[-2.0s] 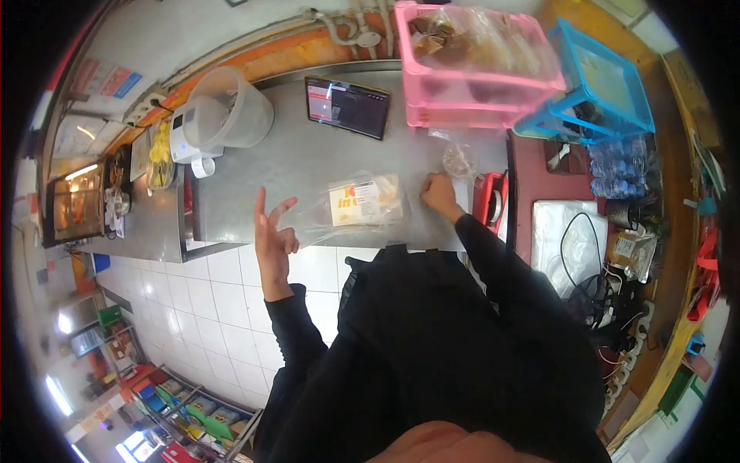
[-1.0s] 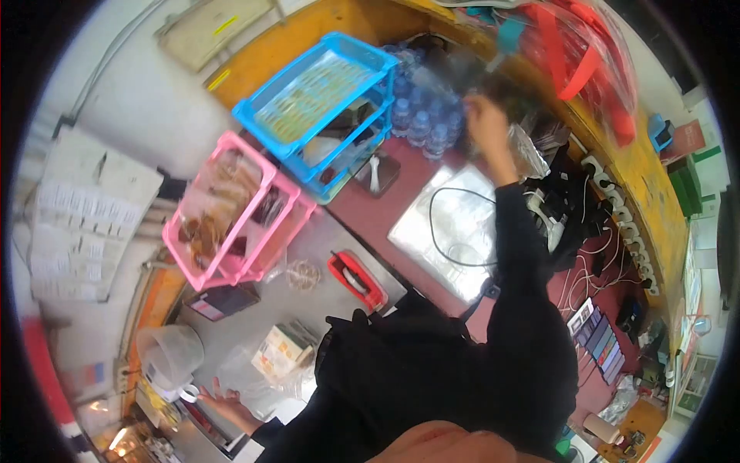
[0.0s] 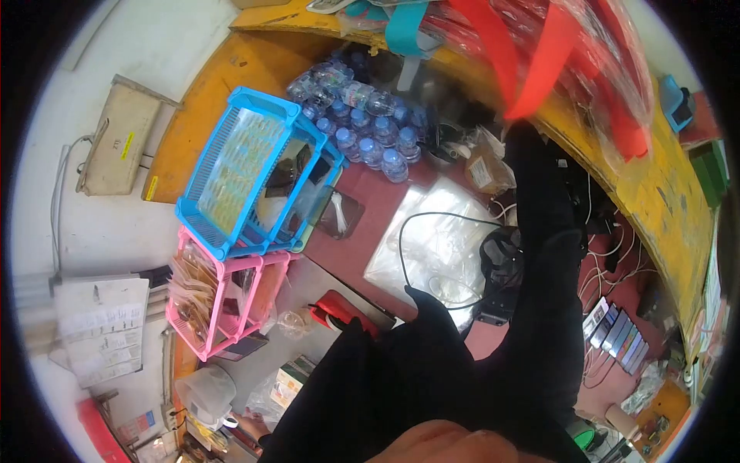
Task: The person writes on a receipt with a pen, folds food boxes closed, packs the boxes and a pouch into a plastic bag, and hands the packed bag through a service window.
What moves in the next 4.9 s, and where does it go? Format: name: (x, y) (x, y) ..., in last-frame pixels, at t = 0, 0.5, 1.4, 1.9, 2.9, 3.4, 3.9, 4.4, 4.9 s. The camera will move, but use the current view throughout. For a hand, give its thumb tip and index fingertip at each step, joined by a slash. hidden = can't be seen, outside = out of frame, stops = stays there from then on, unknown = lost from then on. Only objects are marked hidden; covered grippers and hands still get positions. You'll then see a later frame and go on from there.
clear plastic bag: (277, 396) (284, 395) (284, 400) (253, 454) (260, 451) (277, 417) (281, 409) (267, 429) outside
white and orange food box: (294, 383) (294, 383) (294, 383) (294, 383) (294, 383) (301, 396) (292, 388) (278, 403) (262, 436)
left hand: (228, 412)/(233, 410) (234, 421)/(238, 421) (235, 423)/(231, 417) outside/(233, 435) (258, 462)/(229, 449) (290, 411)/(276, 400) (284, 409)/(278, 403) (280, 437)/(272, 434) (240, 452)/(250, 438)
right hand: (487, 99)/(496, 93) (470, 107)/(478, 100) (402, 130)/(399, 109) (232, 451)/(225, 449) (274, 432)/(261, 431) (270, 423)/(263, 414) (294, 419)/(269, 402) (275, 427)/(268, 417) outside

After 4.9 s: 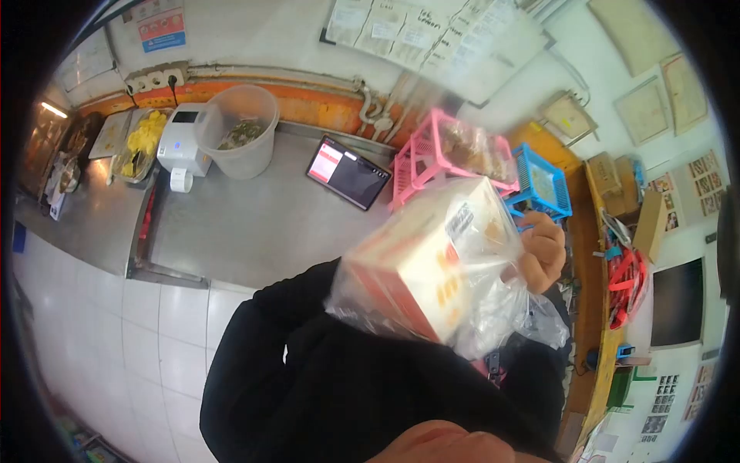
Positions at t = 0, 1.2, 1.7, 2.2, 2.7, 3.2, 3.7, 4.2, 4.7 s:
clear plastic bag: (445, 272) (393, 263) (404, 262) (409, 262) (405, 257) (397, 263) (405, 263) (410, 267) (403, 269)
white and orange food box: (425, 257) (374, 272) (381, 265) (386, 266) (384, 263) (378, 268) (386, 267) stops
left hand: (389, 233)/(420, 243) (396, 267)/(391, 259) (404, 258)/(393, 263) (408, 256)/(398, 263) (404, 258)/(395, 260) (398, 262)/(383, 261) (404, 261)/(393, 258) (398, 265)/(403, 257) (402, 260)/(405, 254)
right hand: (502, 249)/(504, 236) (400, 255)/(399, 248) (513, 229)/(511, 230) (513, 227)/(513, 231) (502, 231)/(503, 232) (511, 231)/(514, 234) (522, 233)/(525, 232) (486, 238)/(490, 227) (416, 264)/(419, 245)

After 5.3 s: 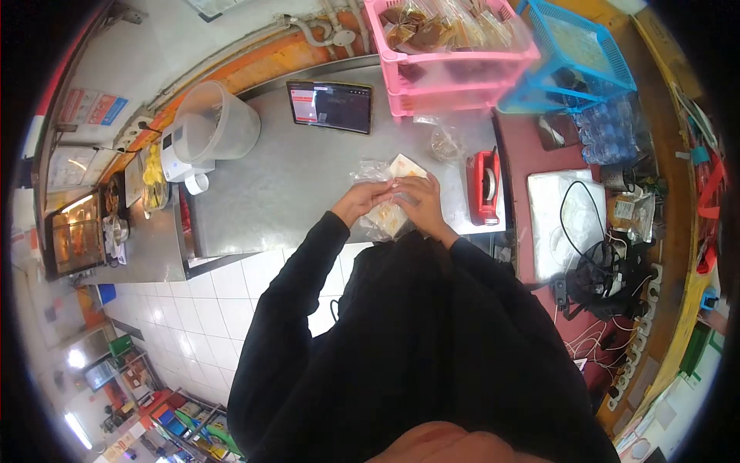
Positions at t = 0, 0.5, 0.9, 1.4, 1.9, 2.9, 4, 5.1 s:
clear plastic bag: (385, 197) (387, 198) (387, 199) (388, 200) (389, 202) (379, 191) (404, 182) (394, 168)
white and orange food box: (398, 193) (399, 195) (398, 196) (397, 198) (397, 198) (382, 196) (398, 182) (384, 165)
clear pouch of soup: (447, 144) (447, 144) (447, 144) (447, 144) (447, 144) (447, 144) (447, 144) (450, 167)
left hand: (390, 181)/(394, 183) (390, 186)/(397, 187) (389, 186)/(394, 186) (392, 187)/(392, 182) (393, 194)/(395, 190) (370, 170)/(371, 159) (398, 127)/(408, 130) (452, 154)/(444, 147)
right hand: (394, 201)/(396, 190) (404, 190)/(403, 192) (406, 192)/(405, 196) (405, 188)/(405, 193) (404, 184)/(404, 181) (389, 161)/(388, 162) (454, 153)/(461, 142) (468, 161)/(463, 163)

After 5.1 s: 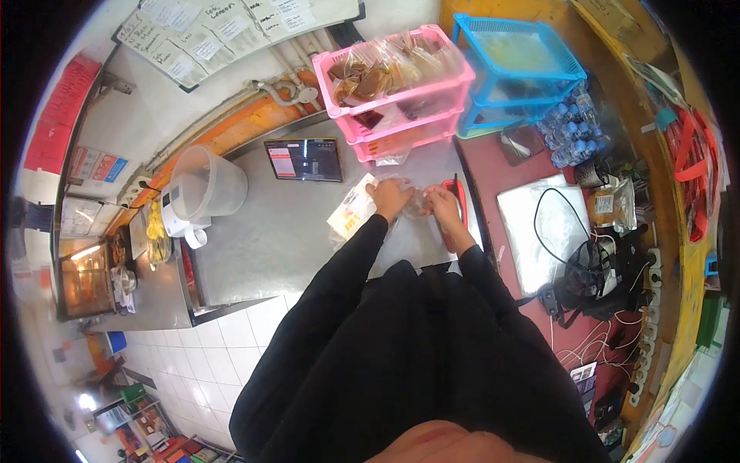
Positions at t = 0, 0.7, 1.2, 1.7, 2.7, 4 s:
clear pouch of soup: (416, 201) (412, 218) (412, 214) (409, 213) (405, 214) (421, 208)
left hand: (413, 190)/(406, 184) (414, 202)/(409, 198) (413, 204)/(407, 202) stops
right hand: (427, 193)/(422, 196) (420, 211)/(416, 213) (429, 201)/(424, 197) (413, 207)/(415, 194) (415, 207)/(414, 191) (520, 123)/(521, 120)

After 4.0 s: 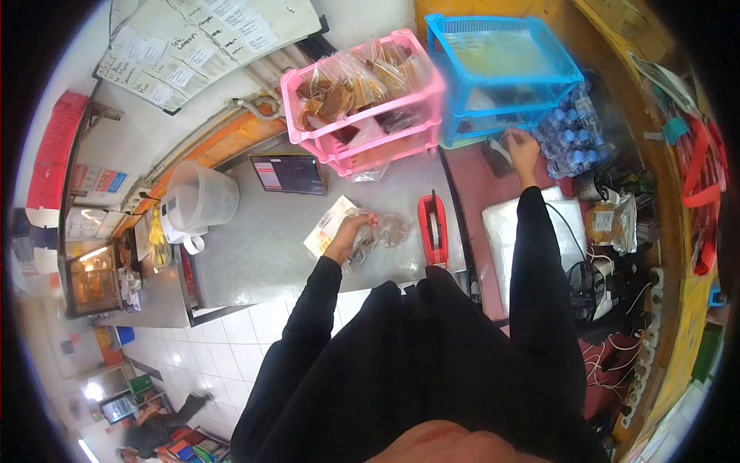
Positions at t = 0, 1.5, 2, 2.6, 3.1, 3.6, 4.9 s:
clear plastic bag: (340, 231) (342, 246) (335, 241) (339, 247) (342, 245) (340, 244) (326, 239)
clear pouch of soup: (391, 229) (380, 245) (376, 251) (376, 248) (377, 247) (376, 248) (383, 247)
white zip tie: (506, 141) (383, 235) stops
left hand: (369, 214)/(375, 223) (360, 233)/(362, 234) (358, 238)/(356, 237) (380, 243)/(379, 237) (376, 236)/(379, 237) (371, 236)/(375, 238) (371, 239)/(364, 238)
right hand: (507, 133)/(509, 129) (391, 231)/(393, 226) (379, 238)/(378, 233) (383, 234)/(384, 223) (385, 235)/(384, 225) (384, 232)/(380, 227) (390, 234)/(405, 222)

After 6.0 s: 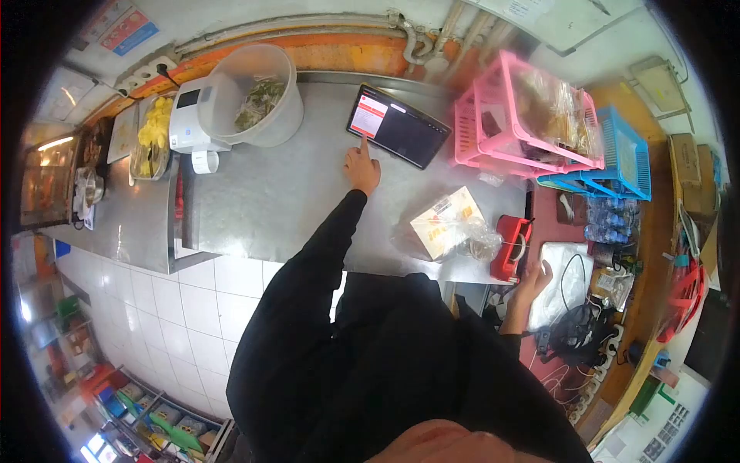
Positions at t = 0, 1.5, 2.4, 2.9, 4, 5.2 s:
clear plastic bag: (445, 227) (453, 236) (518, 407) outside outside outside
white and orange food box: (446, 222) (454, 229) (536, 390) outside outside outside
clear pouch of soup: (482, 244) (470, 261) (468, 457) outside outside outside
left hand: (374, 161)/(363, 137) (461, 235)/(467, 227) (516, 456)/(520, 459) outside outside outside
right hand: (538, 263)/(542, 260) (485, 257)/(482, 236) outside outside outside outside

